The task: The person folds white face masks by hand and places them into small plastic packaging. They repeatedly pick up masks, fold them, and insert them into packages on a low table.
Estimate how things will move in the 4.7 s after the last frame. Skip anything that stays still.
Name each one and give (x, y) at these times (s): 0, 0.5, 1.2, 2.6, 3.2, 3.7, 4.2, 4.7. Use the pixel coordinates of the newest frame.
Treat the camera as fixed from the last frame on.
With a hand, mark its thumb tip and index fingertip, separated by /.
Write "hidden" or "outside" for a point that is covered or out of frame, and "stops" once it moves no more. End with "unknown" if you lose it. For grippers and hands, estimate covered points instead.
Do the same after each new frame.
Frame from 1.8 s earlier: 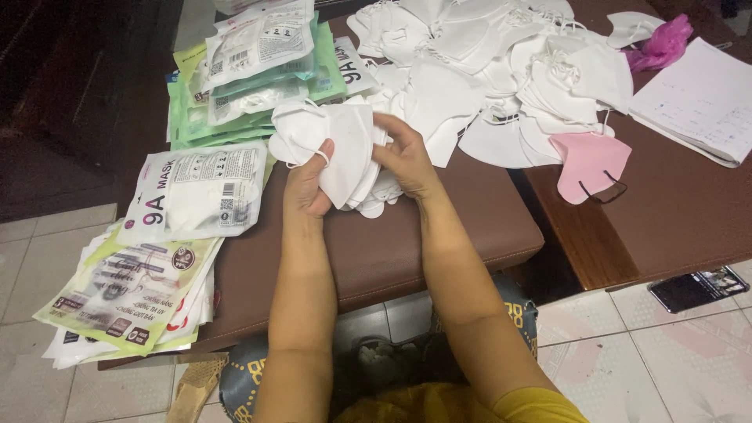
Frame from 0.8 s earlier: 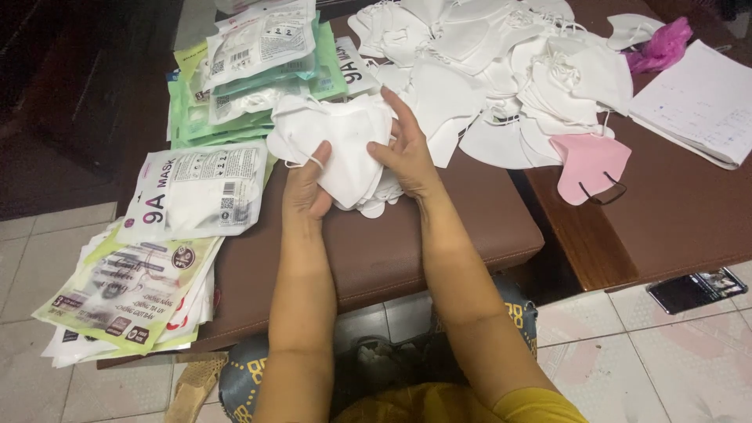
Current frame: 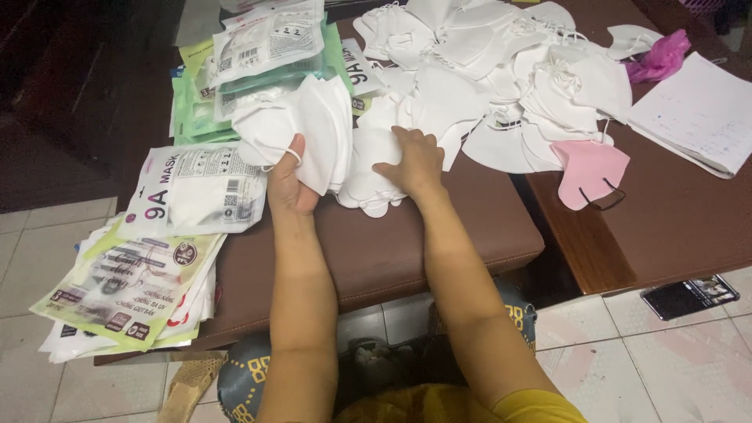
stack of white face masks: (303, 129) (308, 132) (334, 137) (360, 134) (356, 122) (414, 90) (416, 95) (412, 97)
left hand: (305, 136)/(301, 122) (308, 136)/(295, 120) (342, 135)/(304, 130) (337, 151)/(307, 116) (365, 147)/(343, 133) (399, 253)/(354, 184) (268, 235)/(245, 211) (91, 302)/(6, 320)
right hand: (379, 169)/(395, 130) (392, 155)/(395, 130) (404, 109)/(397, 108) (369, 153)/(383, 124) (370, 135)/(382, 109) (417, 116)/(424, 99) (419, 123)/(417, 103) (416, 125)/(413, 106)

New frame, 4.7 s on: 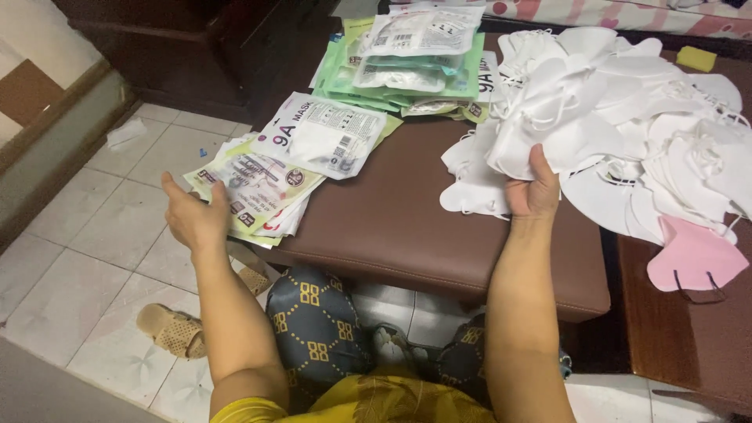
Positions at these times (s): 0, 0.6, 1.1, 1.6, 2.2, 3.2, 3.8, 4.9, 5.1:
stack of white face masks: (544, 118) (553, 120) (560, 118) (559, 121) (520, 134) (478, 213) (474, 199) (438, 163) (425, 162)
light green mask pouch: (254, 183) (289, 113) (422, 201) (410, 202) (405, 194) (403, 188) (424, 146) (431, 143) (421, 141)
left hand: (217, 188)/(164, 175) (304, 189)/(311, 181) (394, 225)/(408, 228) (457, 168)/(435, 151) (445, 201)/(450, 190) (444, 181)/(443, 177) (473, 175)/(475, 163) (480, 191)/(483, 186) (469, 179)/(476, 167)
right hand: (538, 145)/(541, 128) (545, 144)/(544, 126) (554, 143)/(551, 125) (554, 144)/(548, 126) (521, 159)/(520, 136) (488, 211)/(487, 191) (466, 191)/(473, 181) (460, 199)/(463, 184) (459, 194)/(462, 176)

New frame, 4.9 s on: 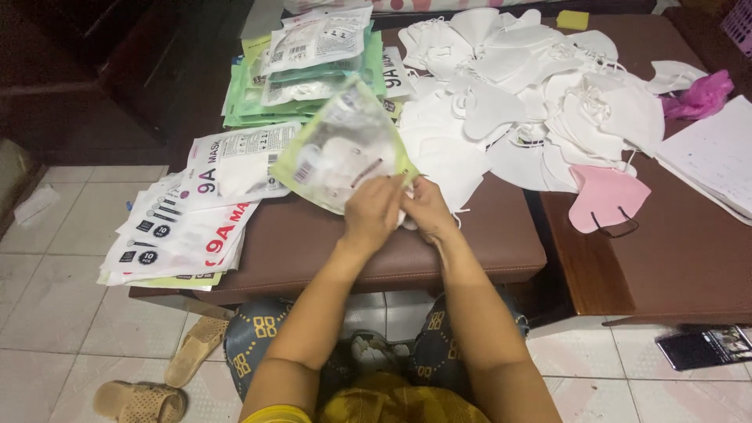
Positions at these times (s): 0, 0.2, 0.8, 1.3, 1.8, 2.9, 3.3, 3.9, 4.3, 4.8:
light green mask pouch: (343, 153) (332, 154) (367, 196) (347, 250) (341, 246) (247, 109) (212, 142) (230, 157) stops
stack of white face masks: hidden hidden hidden hidden hidden hidden hidden (437, 185) (433, 180) (424, 162)
left hand: (402, 189)/(404, 183) (388, 180)/(392, 167) (354, 172)/(325, 147) (367, 208)/(348, 186) (348, 191)/(345, 190) (157, 194)/(145, 190) (146, 193)/(139, 192) (169, 186)/(162, 183) (323, 163)/(321, 158) (421, 150)/(414, 112)
right hand: (389, 199)/(390, 184) (386, 195)/(386, 176) (400, 194)/(402, 182) (382, 198)/(380, 188) (388, 227)/(388, 223) (306, 112)/(307, 93) (282, 154)/(241, 142) (339, 190)/(333, 173) (443, 172)/(463, 150) (445, 138)/(449, 135)

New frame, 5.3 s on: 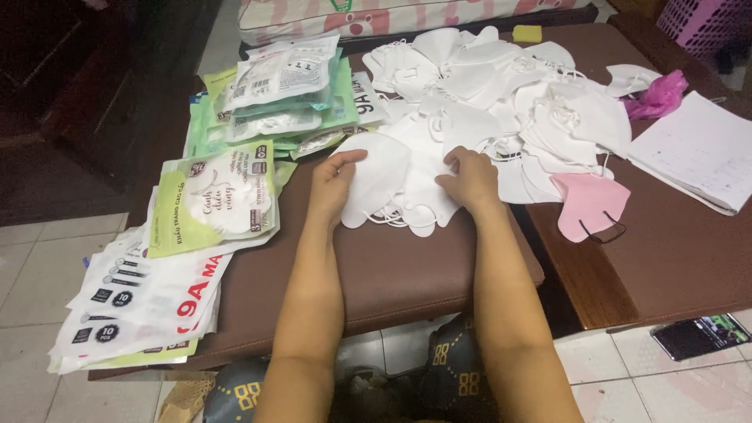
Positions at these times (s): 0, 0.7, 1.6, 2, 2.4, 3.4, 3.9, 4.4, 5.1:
stack of white face masks: (372, 176) (386, 197) (338, 183) (365, 189) (353, 188) (337, 183) stops
white face mask: hidden hidden hidden hidden hidden hidden hidden (410, 156) (434, 121)
left hand: (350, 166)/(362, 154) (377, 166)/(377, 167) (321, 163)/(325, 148) (346, 151)/(357, 156) (337, 161)/(327, 133) (317, 163)/(318, 149) (329, 151)/(333, 151) (307, 162)/(266, 129) (318, 155)/(320, 149)
right hand: (442, 179)/(447, 161) (403, 159)/(407, 152) (436, 139)/(449, 139) (400, 149)/(402, 143) (428, 140)/(429, 150) (421, 168)/(431, 158) (436, 138)/(437, 137) (417, 180)/(421, 150) (463, 132)/(458, 128)

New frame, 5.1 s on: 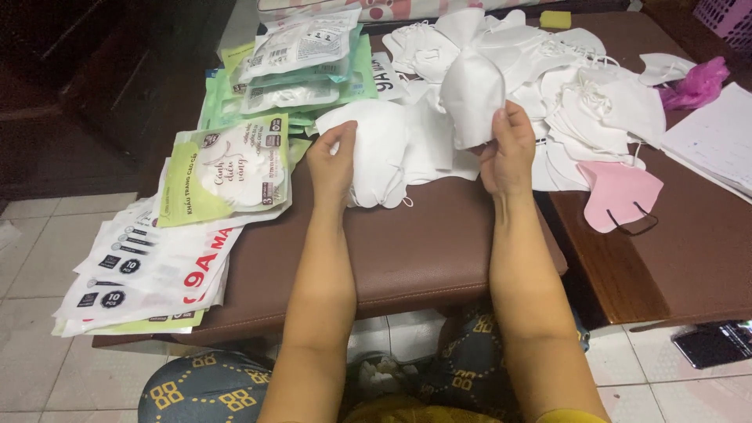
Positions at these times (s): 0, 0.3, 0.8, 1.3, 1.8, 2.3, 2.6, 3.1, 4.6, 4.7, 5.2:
stack of white face masks: (370, 150) (374, 155) (394, 168) (358, 143) (351, 139) (388, 160) (376, 155) (365, 147) stops
white face mask: (472, 96) (508, 79) hidden hidden hidden hidden hidden hidden hidden hidden hidden
white face mask: hidden hidden hidden hidden hidden hidden hidden hidden (431, 150) (433, 150) (459, 116)
left hand: (353, 127)/(354, 122) (361, 132)/(362, 130) (375, 120)/(391, 139) (329, 134)/(321, 111) (321, 134)/(321, 118) (372, 129)/(372, 132) (352, 141)/(334, 119) (342, 141)/(343, 126) (343, 122)/(343, 125) stops
right hand: (502, 108)/(496, 105) (550, 98)/(529, 91) (435, 134)/(431, 134) (414, 180)/(413, 150) (434, 153)/(431, 147) (411, 155)/(411, 147) (459, 176)/(443, 146) (481, 124)/(480, 114) (418, 190)/(427, 155) (424, 187)/(428, 155) (478, 133)/(479, 126)

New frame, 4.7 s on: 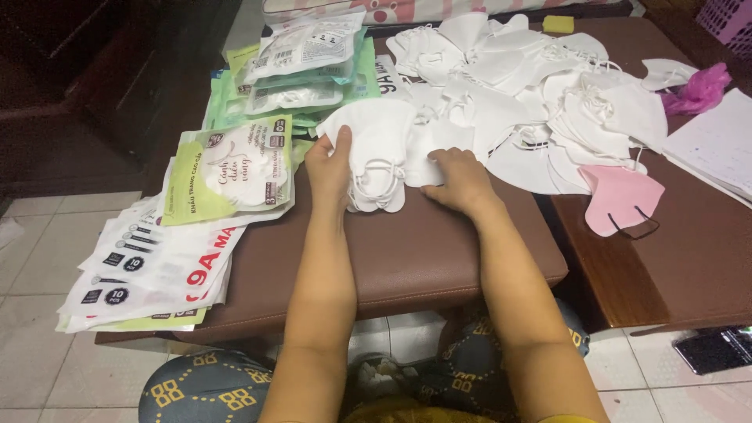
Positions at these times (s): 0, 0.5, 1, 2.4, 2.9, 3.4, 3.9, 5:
stack of white face masks: (374, 150) (369, 150) (399, 166) (375, 153) (376, 151) (406, 166) (394, 159) (389, 161)
white face mask: (437, 153) (464, 119) hidden hidden hidden hidden hidden hidden
white face mask: hidden hidden hidden (436, 150) (478, 112) hidden hidden hidden
white face mask: hidden hidden hidden hidden hidden hidden (462, 149) (442, 149)
left hand: (350, 124)/(350, 126) (348, 126)/(347, 127) (357, 119)/(379, 139) (356, 131)/(348, 134) (355, 129)/(346, 130) (392, 130)/(395, 140) (383, 133)/(373, 134) (385, 134)/(372, 129)
right hand: (428, 189)/(432, 157) (482, 136)/(484, 129) (445, 149)/(448, 148) (441, 183)/(439, 158) (496, 126)/(506, 116) (434, 142)/(441, 129) (466, 167)/(488, 145) (477, 124)/(481, 121)

